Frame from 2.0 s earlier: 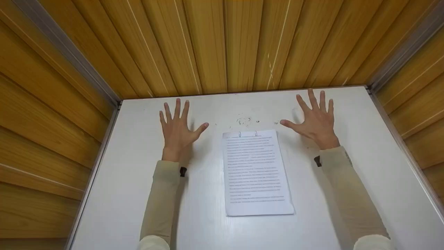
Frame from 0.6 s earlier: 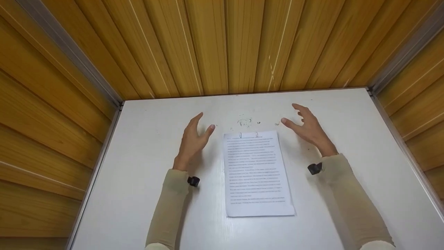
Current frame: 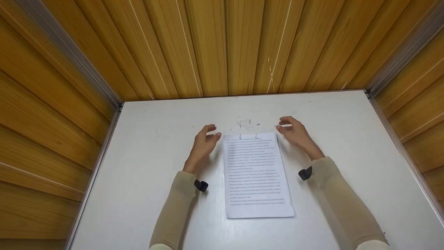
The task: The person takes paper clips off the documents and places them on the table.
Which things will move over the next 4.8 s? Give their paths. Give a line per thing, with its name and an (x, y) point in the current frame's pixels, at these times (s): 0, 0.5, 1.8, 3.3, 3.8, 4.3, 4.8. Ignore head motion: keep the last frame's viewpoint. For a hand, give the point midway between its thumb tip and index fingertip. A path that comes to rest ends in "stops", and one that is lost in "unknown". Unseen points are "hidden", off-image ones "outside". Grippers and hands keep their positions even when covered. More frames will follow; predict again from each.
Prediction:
left hand: (221, 131) (225, 138) stops
right hand: (283, 124) (280, 133) (280, 135) (273, 127) (262, 132) (258, 136) (258, 135)

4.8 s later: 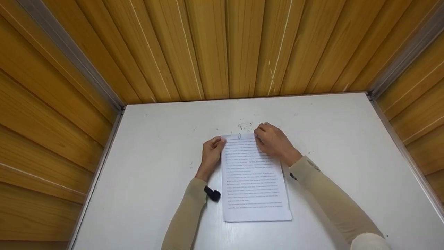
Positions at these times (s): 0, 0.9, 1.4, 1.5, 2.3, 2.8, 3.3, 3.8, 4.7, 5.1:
paper clip: (256, 135) (257, 135) (257, 134) (257, 134) (257, 133) (258, 132) (258, 132) (258, 133) (260, 130) (271, 128)
right hand: (259, 137) (260, 137) (260, 135) (260, 135) (261, 134) (260, 132) (262, 130) (261, 132) (264, 127) (276, 125)

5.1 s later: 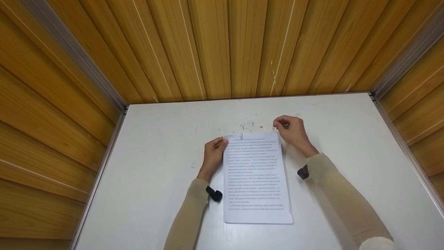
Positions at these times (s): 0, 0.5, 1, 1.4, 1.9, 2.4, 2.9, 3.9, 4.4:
paper clip: (273, 128) (288, 133) (292, 142) (292, 143) (292, 143) hidden hidden (292, 143) (292, 143)
right hand: (278, 125) (292, 132) (296, 141) (297, 142) (297, 139) (285, 127) (270, 127) (246, 136) (244, 138)

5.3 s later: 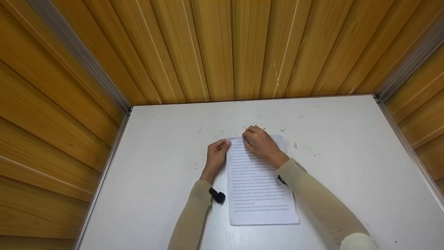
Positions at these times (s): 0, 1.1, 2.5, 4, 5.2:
paper clip: (244, 138) (244, 137) (245, 136) (245, 136) (262, 131)
right hand: (247, 140) (248, 139) (248, 136) (248, 135) (265, 129)

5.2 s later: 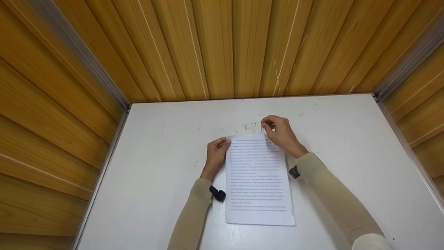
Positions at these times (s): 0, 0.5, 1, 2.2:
paper clip: (262, 129) (277, 130) (288, 135) (303, 144)
right hand: (265, 127) (281, 129) (292, 133) (307, 141)

